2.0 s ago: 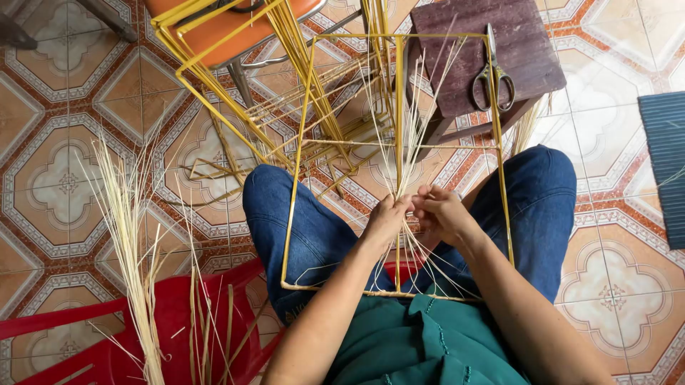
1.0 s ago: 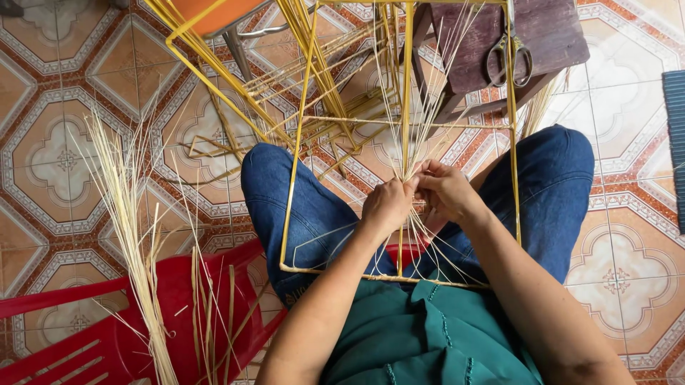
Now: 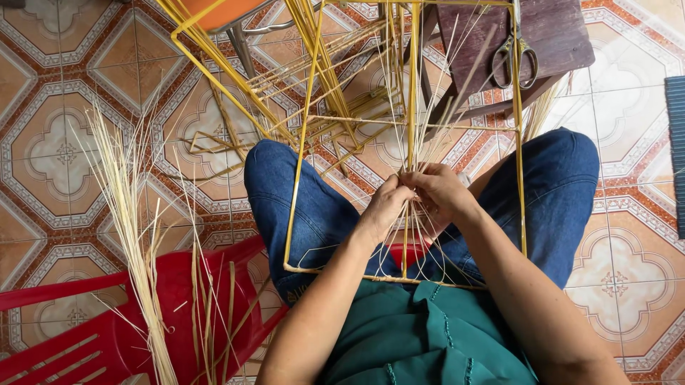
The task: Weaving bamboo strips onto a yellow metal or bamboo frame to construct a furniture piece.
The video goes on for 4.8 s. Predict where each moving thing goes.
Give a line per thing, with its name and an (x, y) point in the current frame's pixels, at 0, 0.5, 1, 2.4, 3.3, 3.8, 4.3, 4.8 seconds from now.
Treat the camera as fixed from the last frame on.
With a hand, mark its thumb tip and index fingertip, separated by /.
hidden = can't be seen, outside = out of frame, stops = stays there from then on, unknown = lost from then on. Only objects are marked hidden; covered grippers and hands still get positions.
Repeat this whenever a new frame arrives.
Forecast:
left hand: (412, 191)/(415, 179) (411, 192)/(413, 185) (410, 189)/(399, 190) (382, 175)/(384, 177) (404, 169)/(408, 169) (396, 167)/(402, 169) (417, 187)/(421, 176) (411, 182)/(415, 177)
right hand: (406, 175)/(403, 178) (412, 168)/(406, 184) (437, 187)/(439, 182) (409, 195)/(396, 192) (432, 184)/(427, 185) (421, 192)/(420, 195) (420, 183)/(430, 182) (430, 179)/(430, 171)

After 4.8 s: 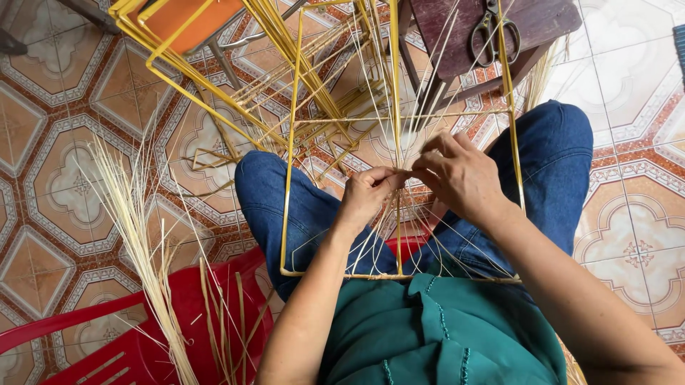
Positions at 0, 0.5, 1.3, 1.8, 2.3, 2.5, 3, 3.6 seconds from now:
yellow frame with fanned thin strips: (397, 128) (396, 130) (395, 132) (396, 132) (397, 145) (400, 140) (396, 136) (410, 136)
left hand: (401, 179)/(405, 173) (397, 184)/(401, 182) (393, 180)/(387, 176) (387, 195)/(379, 193) (408, 179)/(416, 179) (408, 176)/(417, 177) (404, 172)/(413, 173) (421, 170)/(431, 174)
right hand: (416, 176)/(415, 168) (404, 174)/(397, 166) (402, 177)/(402, 169) (414, 168)/(419, 161) (422, 161)/(420, 157) (435, 140)/(430, 138) (452, 27)/(449, 3) (406, 71)/(400, 81)

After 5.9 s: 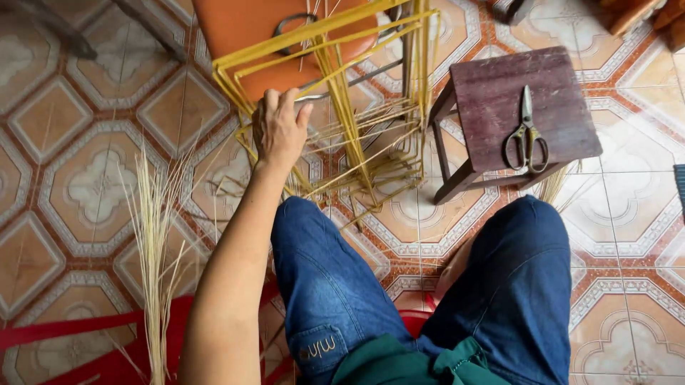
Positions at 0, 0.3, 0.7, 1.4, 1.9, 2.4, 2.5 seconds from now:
bare yellow rectangular frame: (348, 150) (349, 164) (348, 218) (368, 267) (381, 280) (406, 282) (402, 282)
left hand: (310, 110)/(294, 92) (303, 135)/(301, 133) (312, 206)/(308, 202) (330, 306)/(327, 300) (351, 333)/(350, 325) (382, 350)/(377, 343) (385, 350)/(380, 346)
right hand: (664, 354)/(651, 342) (568, 300)/(565, 291) (549, 268)/(544, 257) (489, 278)/(480, 274) (507, 307)/(499, 292) (535, 298)/(534, 282) (540, 305)/(538, 289)

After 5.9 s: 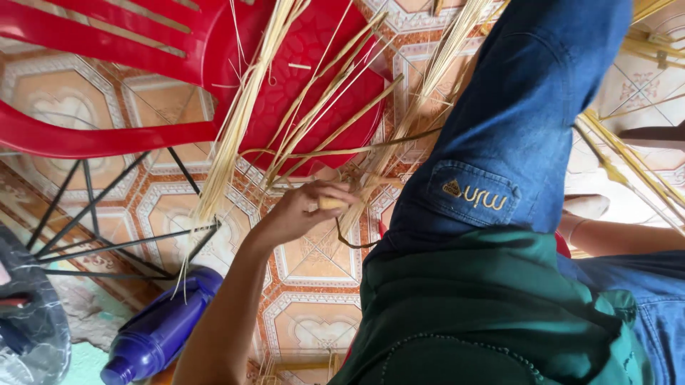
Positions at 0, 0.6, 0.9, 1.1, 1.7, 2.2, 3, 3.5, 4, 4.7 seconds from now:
flat tan binding strip: (340, 214) outside outside outside outside outside outside (495, 52) (438, 97) (432, 191)
left hand: (342, 213)/(352, 201) (681, 306)/outside outside outside outside outside outside outside outside (431, 156)/(449, 155)

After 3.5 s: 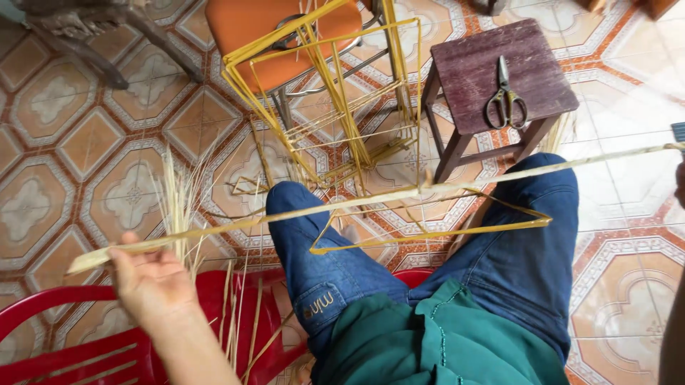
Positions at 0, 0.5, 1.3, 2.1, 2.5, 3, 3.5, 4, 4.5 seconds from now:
bare yellow rectangular frame: (415, 219) (415, 219) (415, 219) (415, 219) (415, 219) (423, 225) (428, 208) (431, 202) (446, 217)
flat tan binding strip: (230, 227) (215, 266) (278, 297) (514, 317) (531, 254) (548, 190) (552, 151) (596, 190) (491, 281)
flat pale strip with curled end: (580, 120) (674, 75) (502, 82) (477, 107) stops
left hand: (108, 255)/(117, 248) (102, 252)/(121, 251) (260, 281)/(271, 272) (470, 315)/(480, 314) (311, 264)/(301, 244) (328, 246)/(327, 239) (314, 206)/(315, 197) (316, 223)/(307, 205) (311, 223)/(315, 210)

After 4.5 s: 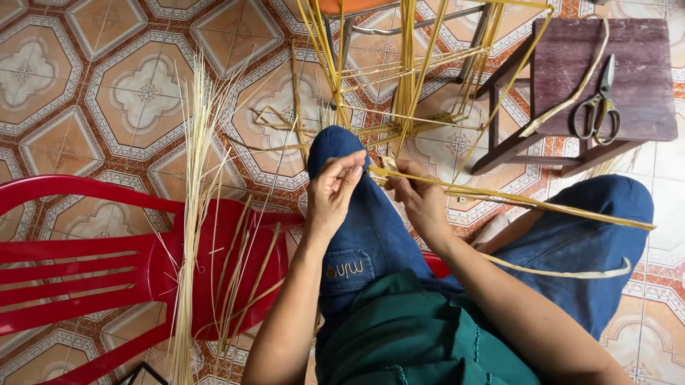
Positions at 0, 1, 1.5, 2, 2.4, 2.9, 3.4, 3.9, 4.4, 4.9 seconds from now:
bare yellow rectangular frame: (492, 197) (518, 196) (493, 203) (497, 204) (497, 206) (501, 205) (499, 205) (505, 205) (497, 202) (505, 206)
flat tan binding strip: (524, 269) (541, 266) (526, 268) (534, 268) (504, 245) (371, 186) (393, 213) (395, 192) (429, 101) (393, 191)
left hand: (355, 166)/(361, 155) (402, 166)/(414, 148) (369, 181)/(377, 171) (360, 189)/(364, 169) (370, 181)/(371, 164) (356, 178)/(370, 178) (370, 193)/(370, 185) (386, 199)/(380, 181) (382, 178)/(381, 186) (386, 193)/(388, 179)
right hand: (393, 175)/(387, 173) (571, 203)/(581, 203) (523, 213)/(538, 212) (434, 232)/(435, 229) (393, 194)/(383, 186) (394, 202)/(388, 202) (401, 234)/(398, 229) (408, 186)/(387, 203) (582, 113)/(498, 132) (399, 197)/(400, 187)

